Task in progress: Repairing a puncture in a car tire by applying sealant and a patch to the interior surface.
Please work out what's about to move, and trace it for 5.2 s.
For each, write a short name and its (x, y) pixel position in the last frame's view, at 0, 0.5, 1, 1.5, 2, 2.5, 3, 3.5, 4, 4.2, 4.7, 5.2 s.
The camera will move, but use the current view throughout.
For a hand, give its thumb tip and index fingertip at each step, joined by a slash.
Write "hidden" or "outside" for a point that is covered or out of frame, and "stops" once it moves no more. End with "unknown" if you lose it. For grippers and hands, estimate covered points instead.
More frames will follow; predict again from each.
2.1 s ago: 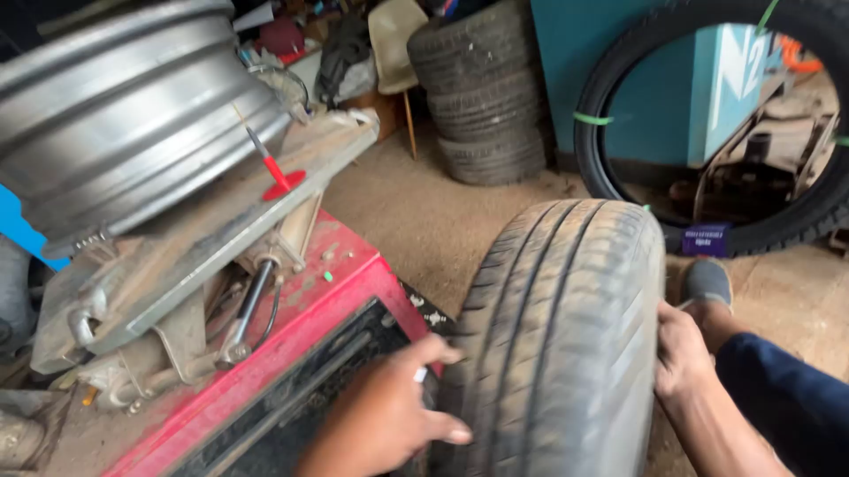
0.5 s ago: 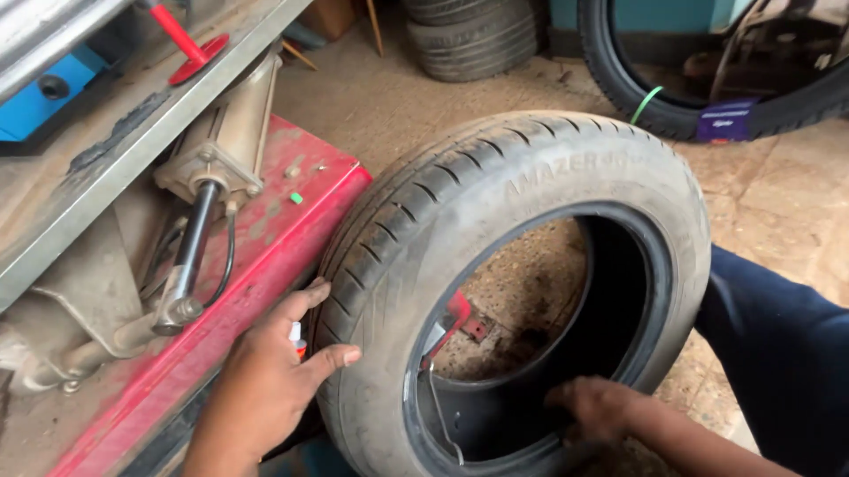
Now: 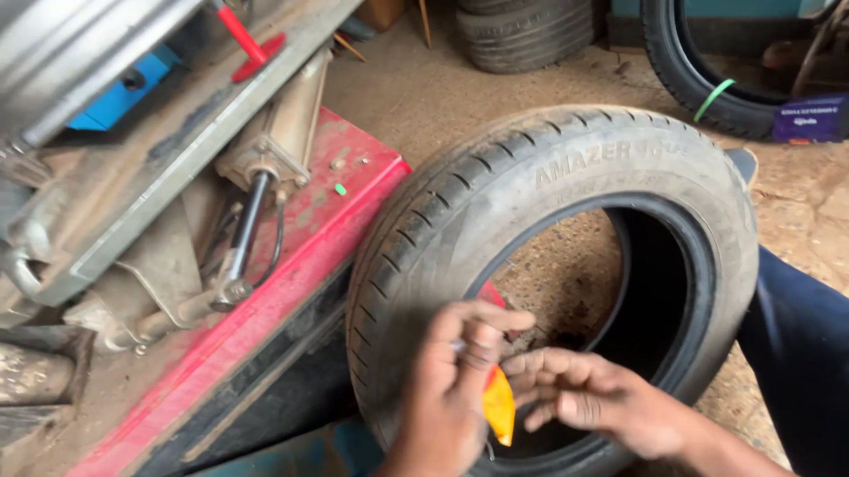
dusty car tire: (550, 298) (550, 298) (550, 298) (550, 298) (550, 298) (513, 270) (504, 271) (509, 271) (515, 267) (515, 265) (519, 265) (529, 268)
yellow and red sealant tube: (497, 401) (529, 391) (537, 386) (536, 391) (529, 372) (513, 384) (491, 388) (505, 388) (500, 397) (509, 396) (502, 403) (506, 408)
small white tube cap: (459, 347) (503, 360) (505, 372) hidden hidden hidden hidden hidden hidden (442, 327) (450, 323) hidden
left hand: (485, 334)/(501, 321) (498, 361)/(509, 353) (498, 377)/(501, 360) (499, 378)/(490, 366) (481, 322)/(468, 309) (460, 334)/(459, 324) (482, 337)/(457, 318) (485, 353)/(448, 334) (460, 330)/(466, 306) (457, 333)/(465, 312) (459, 336)/(465, 311) (460, 340)/(467, 314)
right hand: (552, 404)/(504, 375) (543, 404)/(532, 407) (552, 403)/(539, 396) (551, 406)/(540, 397) (545, 388)/(535, 376) (525, 386)/(518, 373) (515, 389)/(494, 376) (514, 393)/(506, 382) (517, 399)/(498, 385) (523, 394)/(506, 389) (515, 400)/(499, 390) (524, 402)/(507, 391)

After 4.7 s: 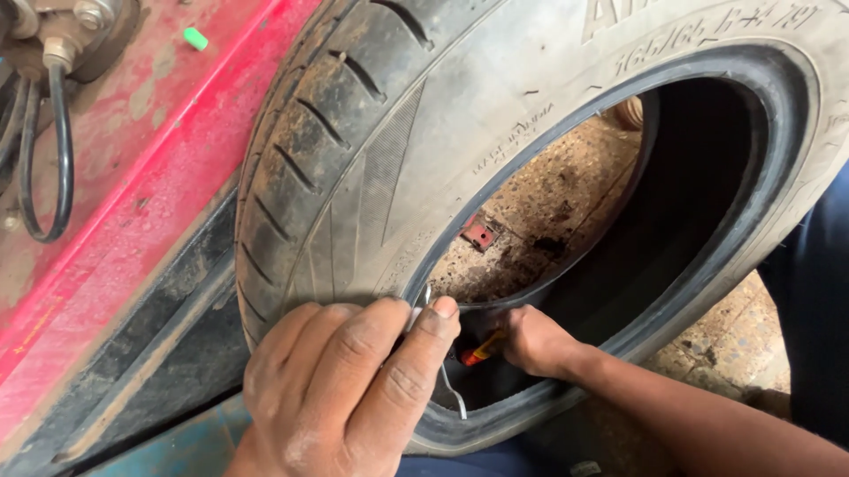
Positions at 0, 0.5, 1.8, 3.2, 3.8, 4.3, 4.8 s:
dusty car tire: (550, 199) (568, 204) (584, 190) stops
yellow and red sealant tube: (484, 348) (488, 352) (573, 368) (559, 390) (532, 393) (506, 373) (181, 334)
small white tube cap: (413, 318) hidden hidden hidden (478, 388) (448, 359) (169, 328)
left hand: (432, 337)/(442, 297) (434, 342)/(445, 300) (521, 353)/(511, 358) (508, 396)/(518, 381) (485, 420)/(462, 382) (445, 392)/(410, 345) (219, 279)/(197, 257)
right hand: (500, 344)/(480, 333) (510, 344)/(489, 332) (599, 357)/(584, 348) (587, 375)/(548, 339) (561, 371)/(528, 351) (538, 350)/(479, 324) (494, 359)/(473, 339)

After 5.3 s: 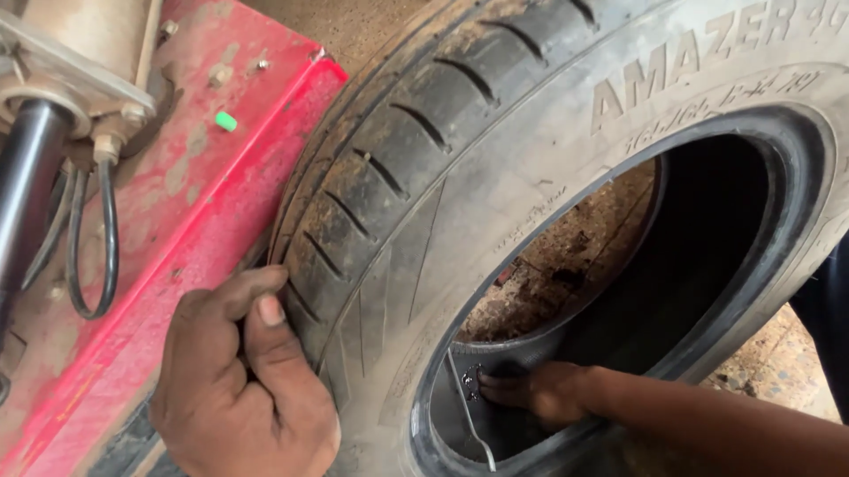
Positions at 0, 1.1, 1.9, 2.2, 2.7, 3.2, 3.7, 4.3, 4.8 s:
dusty car tire: (570, 232) (561, 228) (549, 251) (558, 251) (556, 249) (563, 252) (569, 260) (581, 243) (568, 248)
yellow and red sealant tube: hidden hidden hidden hidden hidden hidden hidden (286, 353) (271, 363)
small white tube cap: hidden hidden (260, 358) (271, 354) (265, 353) (269, 370) (280, 371) (282, 348) (267, 358)
left hand: (259, 298)/(269, 285) (248, 287)/(258, 282) (305, 299)/(281, 289) (308, 304)/(282, 297) (321, 292)/(283, 291) (324, 300)/(291, 300) (322, 304)/(297, 304) (323, 296)/(294, 289) (322, 295)/(288, 298)
right hand: (528, 419)/(482, 392) (525, 393)/(475, 391) (510, 364)/(467, 359) (513, 368)/(468, 371) (515, 383)/(469, 376) (498, 393)/(455, 392) (526, 389)/(475, 374) (525, 386)/(492, 387) (525, 369)/(486, 366)

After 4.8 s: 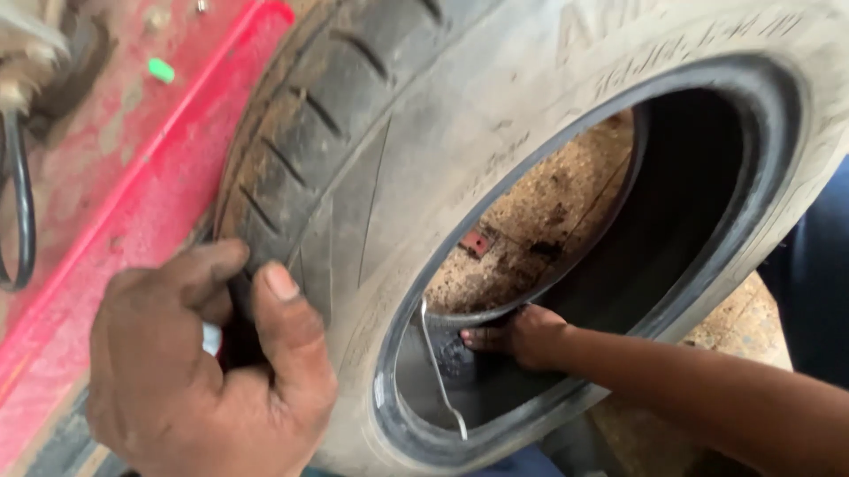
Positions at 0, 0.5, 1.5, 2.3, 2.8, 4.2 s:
dusty car tire: (544, 212) (538, 222) (554, 196) (552, 196) (562, 199) (555, 212)
yellow and red sealant tube: (216, 344) (232, 355) (214, 336) (214, 329) (226, 329) outside
small white tube cap: (211, 339) (228, 349) (207, 329) (208, 322) (221, 323) hidden
left hand: (274, 269)/(235, 273) (275, 271)/(240, 275) (261, 259)/(226, 269) (263, 250)/(227, 264) (274, 254)/(239, 260) (560, 446)/(584, 402)
right hand: (509, 345)/(470, 343) (519, 353)/(479, 355) (515, 359)/(461, 338) (497, 372)/(452, 354) (515, 386)/(471, 358) outside/(521, 442)

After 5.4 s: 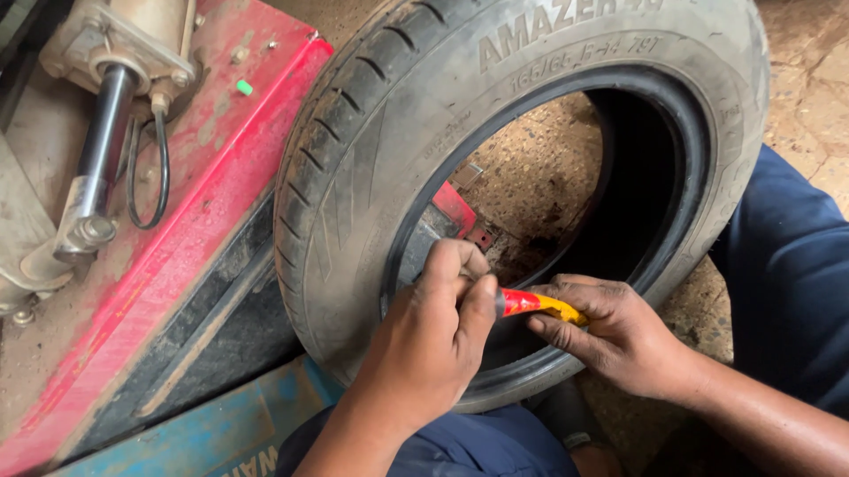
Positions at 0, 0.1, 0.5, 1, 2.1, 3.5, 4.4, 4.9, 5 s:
yellow and red sealant tube: (539, 306) (538, 308) (528, 303) (494, 323) (470, 336) (475, 346) (495, 338) (519, 309) (528, 324)
left hand: (490, 281)/(479, 268) (489, 286)/(471, 263) (491, 287)/(484, 257) (379, 250)/(357, 251) (386, 249)/(362, 250) (383, 250)/(358, 252) (437, 272)/(413, 250) (495, 286)/(485, 279) (486, 283)/(480, 282)
right hand: (534, 328)/(518, 304) (531, 329)/(516, 305) (523, 329)/(510, 306) (508, 327)/(495, 322) (486, 344)/(492, 343) (495, 350)/(487, 345) (508, 344)/(511, 337) (519, 316)/(520, 318) (542, 327)/(534, 333)

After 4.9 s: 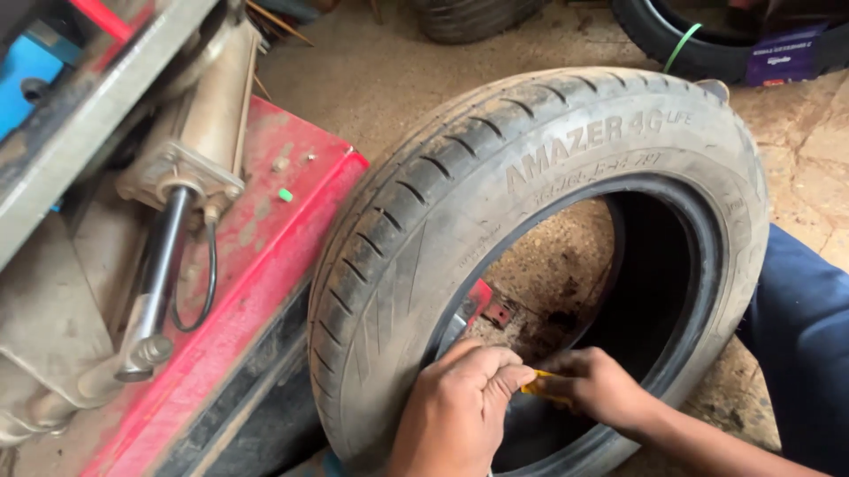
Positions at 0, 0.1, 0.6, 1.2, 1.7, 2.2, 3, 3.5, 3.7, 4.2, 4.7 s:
yellow and red sealant tube: (541, 384) (553, 401) (579, 410) (583, 404) (582, 408) (579, 412) (572, 414) stops
left hand: (523, 371)/(512, 363) (514, 367)/(507, 364) (531, 377)/(515, 372) (530, 386)/(521, 374) (529, 385)/(524, 373) (525, 394)/(524, 382) (524, 395)/(519, 384) (521, 399)/(513, 390) (520, 392)/(533, 379) (527, 398)/(514, 386) (527, 396)/(513, 394)
right hand: (538, 386)/(539, 388) (564, 400)/(556, 406) (594, 408)/(578, 412) (597, 401)/(577, 403) (596, 405)/(577, 409) (597, 409)/(575, 411) (588, 406)/(559, 401) stops

